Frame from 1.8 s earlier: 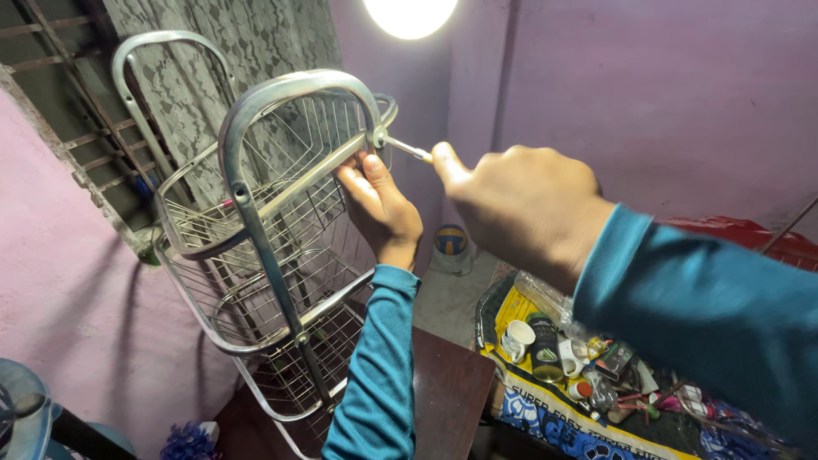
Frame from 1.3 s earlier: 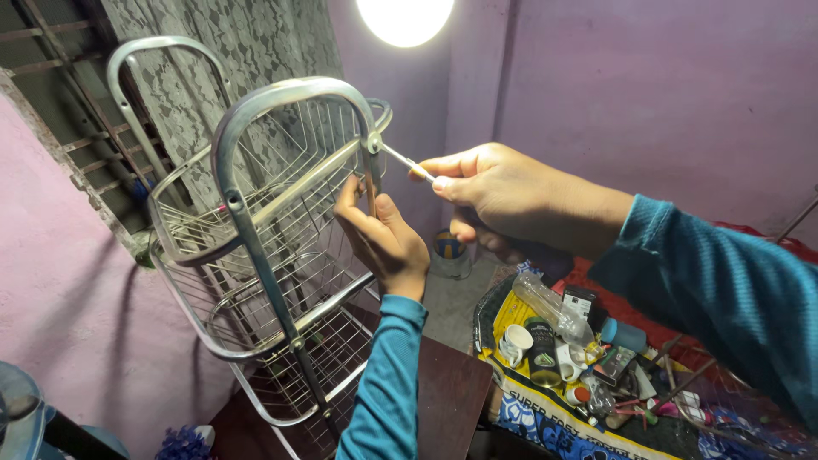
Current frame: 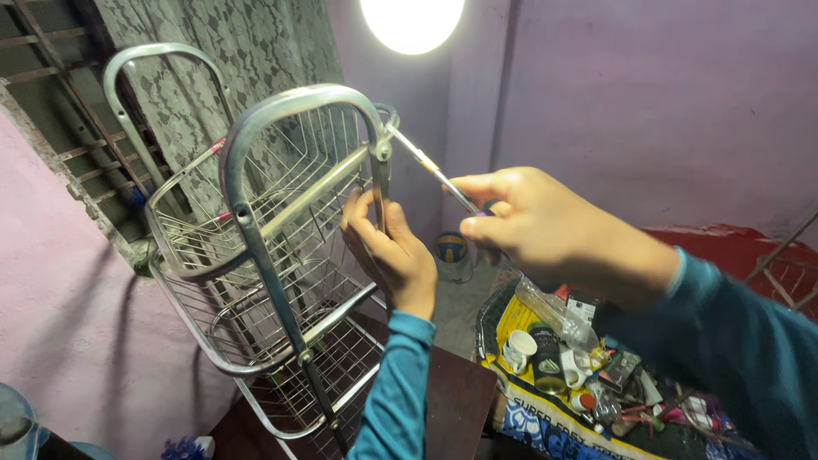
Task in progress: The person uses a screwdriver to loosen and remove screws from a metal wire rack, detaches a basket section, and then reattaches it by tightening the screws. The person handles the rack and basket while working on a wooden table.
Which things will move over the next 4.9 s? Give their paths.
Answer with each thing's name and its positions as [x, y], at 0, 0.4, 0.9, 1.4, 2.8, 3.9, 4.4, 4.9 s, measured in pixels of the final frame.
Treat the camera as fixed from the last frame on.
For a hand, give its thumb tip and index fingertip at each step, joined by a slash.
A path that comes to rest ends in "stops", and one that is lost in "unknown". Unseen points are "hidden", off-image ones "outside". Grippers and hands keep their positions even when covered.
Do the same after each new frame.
purple-handled screwdriver: [463, 201] [464, 264] [508, 216] [491, 209] [506, 215] [499, 185] [487, 199] [483, 208]
left hand: [393, 202]/[370, 193] [403, 213]/[441, 219] [392, 209]/[374, 200] [382, 178]/[404, 180] [403, 172]/[393, 220] [386, 168]/[396, 202] [391, 176]/[398, 195] [386, 230]/[343, 202]
right hand: [469, 231]/[442, 200] [475, 282]/[451, 244] [542, 232]/[516, 249] [533, 204]/[498, 223] [544, 208]/[501, 229] [539, 179]/[511, 195] [492, 189]/[481, 211] [496, 205]/[487, 225]

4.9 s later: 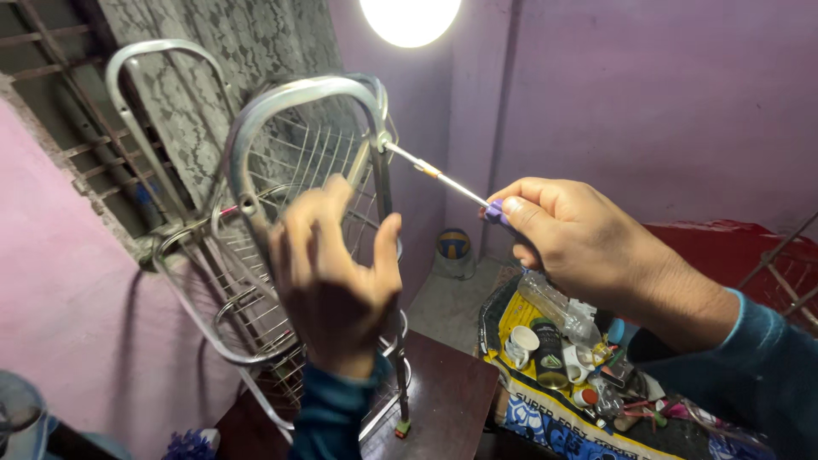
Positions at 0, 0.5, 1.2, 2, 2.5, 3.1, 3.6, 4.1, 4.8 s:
purple-handled screwdriver: [486, 206] [480, 203] [478, 205] [491, 169] [463, 162] [455, 159] [445, 159] [455, 162] [452, 153]
metal wire basket: [300, 192] [310, 166] [308, 163] [307, 166] [312, 164] [327, 174] [309, 155] [311, 176] [284, 190]
small silver screw: [383, 142] [380, 147] [381, 143] [380, 144] [390, 150] [395, 149] [386, 145] [401, 145] [398, 144]
left hand: [389, 228]/[346, 200] [365, 186]/[382, 189] [382, 179]/[377, 183] [377, 182]/[381, 185] [375, 188]/[396, 181] [378, 187]/[385, 171] [372, 180]/[371, 163] [381, 184]/[373, 167] [372, 184]/[365, 167]
right hand: [499, 203]/[489, 223] [489, 200]/[469, 215] [487, 204]/[466, 209] [528, 200]/[522, 186] [400, 155]/[404, 155] [402, 153]/[404, 146] [387, 139]/[394, 137] [399, 148]/[402, 143] [394, 148]/[398, 146]

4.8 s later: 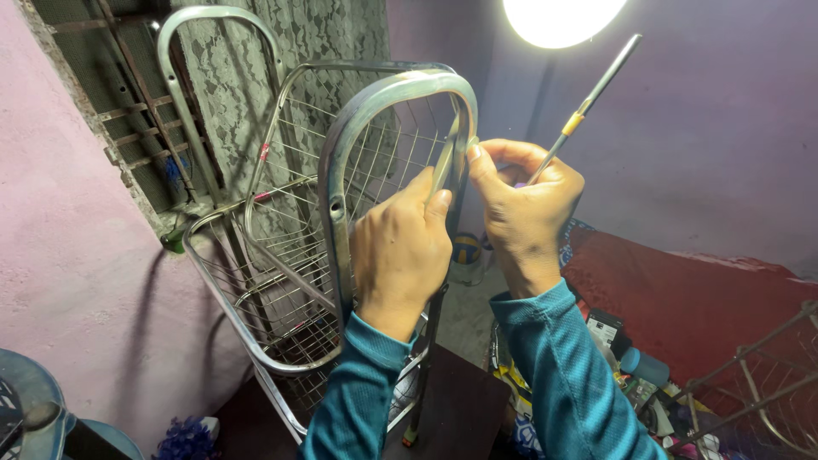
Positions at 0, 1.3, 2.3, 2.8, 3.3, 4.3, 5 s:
purple-handled screwdriver: [543, 164] [482, 221] [555, 147] [548, 147] [553, 144] [559, 146] [561, 142]
metal wire basket: [348, 185] [339, 162] [330, 177] [295, 158] [314, 161] [318, 168] [344, 168]
small silver screw: [473, 146] [471, 135] [487, 142] [485, 149] [488, 137] [491, 144] [491, 145]
left hand: [449, 189]/[439, 168] [468, 191]/[460, 154] [471, 165]/[474, 146] [486, 173]/[455, 166] [493, 172]/[457, 166] [492, 187]/[459, 165] [487, 183]/[463, 158]
right hand: [475, 150]/[479, 148] [452, 218]/[444, 217] [489, 141]/[489, 146] [488, 146]/[489, 149] [499, 133]/[492, 148] [494, 141]/[498, 151] [497, 144]/[497, 149]

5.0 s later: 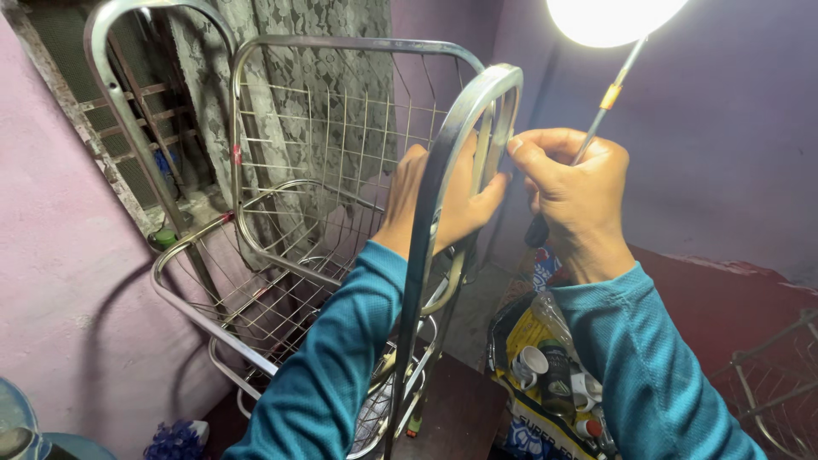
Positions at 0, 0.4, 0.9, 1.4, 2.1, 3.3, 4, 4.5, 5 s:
purple-handled screwdriver: [588, 141] [585, 138] [588, 138] [599, 145] [590, 143] [603, 148] [608, 143] [605, 138] [599, 143]
metal wire basket: [351, 164] [349, 163] [347, 168] [345, 117] [329, 121] [318, 130] [323, 132] [318, 132] [317, 129]
left hand: [504, 182]/[479, 155] [503, 171]/[482, 147] [511, 159]/[490, 106] [519, 147]/[510, 94] [512, 144]/[502, 101] [519, 155]/[498, 98] [514, 166]/[495, 101] stops
right hand: [518, 141]/[516, 146] [515, 144]/[517, 138] [510, 146]/[516, 133] [519, 139]/[521, 133] [519, 139]/[517, 141] [535, 135]/[528, 139] [536, 144]/[535, 135] [526, 140]/[525, 143] [535, 134]/[529, 151]

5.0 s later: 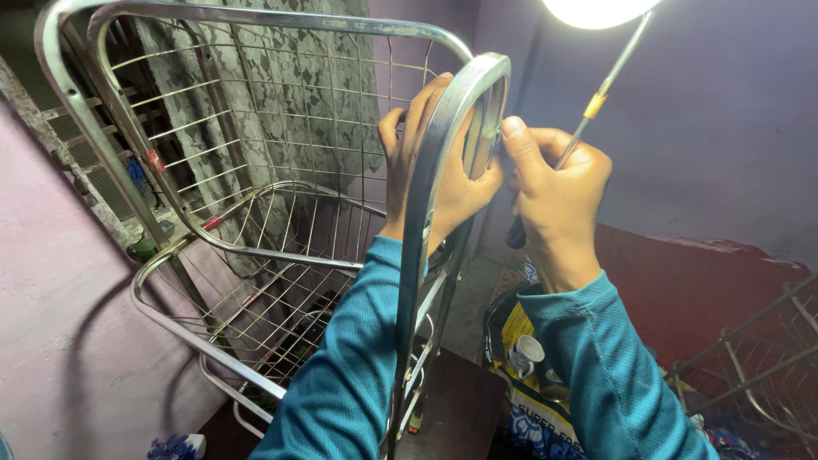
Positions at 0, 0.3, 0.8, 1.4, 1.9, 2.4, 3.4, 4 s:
purple-handled screwdriver: [578, 134] [578, 135] [588, 134] [593, 128] [590, 126] [586, 124] [582, 131] [579, 131]
metal wire basket: [291, 130] [289, 133] [307, 131] [266, 163] [279, 152] [306, 140] [305, 138] [265, 149]
left hand: [491, 158]/[470, 95] [493, 157]/[471, 93] [497, 157]/[474, 96] [494, 151]/[478, 93] [494, 156]/[479, 84] [474, 126]/[474, 104] [475, 124]/[477, 95] [476, 136]/[469, 104]
right hand: [514, 127]/[509, 144] [512, 129]/[506, 138] [516, 138]/[516, 124] [517, 131]/[520, 118] [510, 129]/[509, 125] [500, 138]/[510, 124] [511, 127]/[509, 121] [513, 121]/[511, 123]

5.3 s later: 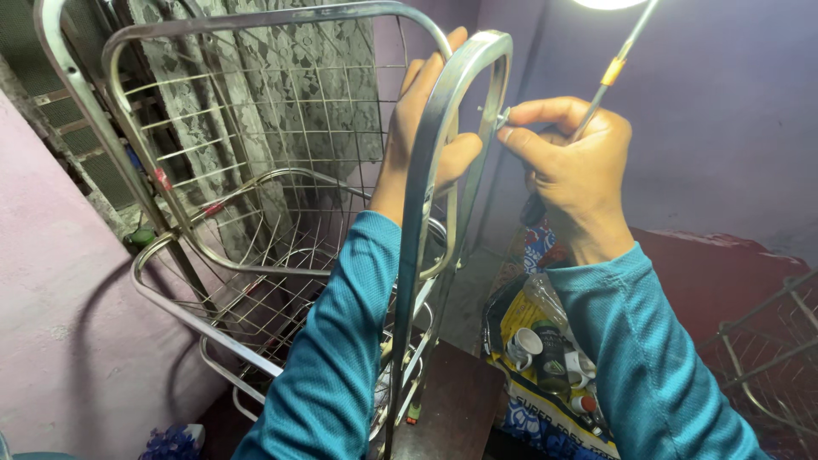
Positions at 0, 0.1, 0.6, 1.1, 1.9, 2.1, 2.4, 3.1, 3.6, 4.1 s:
purple-handled screwdriver: [589, 115] [591, 117] [589, 127] [570, 196] [518, 251] [517, 249] [509, 257] [396, 428] outside outside
metal wire basket: [291, 143] [295, 140] [280, 144] [278, 154] [292, 188] [301, 196] stops
small silver screw: [500, 118] [504, 115] [511, 115] [497, 172] [475, 221] [475, 216] [456, 239] outside outside outside
left hand: [464, 132]/[465, 40] [464, 139]/[471, 49] [456, 131]/[459, 46] [444, 138]/[442, 50] [430, 168]/[405, 104] [411, 185]/[383, 139] [351, 249]/[332, 215] outside outside outside
right hand: [506, 129]/[515, 119] [508, 123]/[521, 112] [521, 122]/[520, 103] [508, 188]/[506, 174] [494, 235]/[480, 226] [489, 235]/[479, 219] [472, 260]/[457, 240] outside outside outside

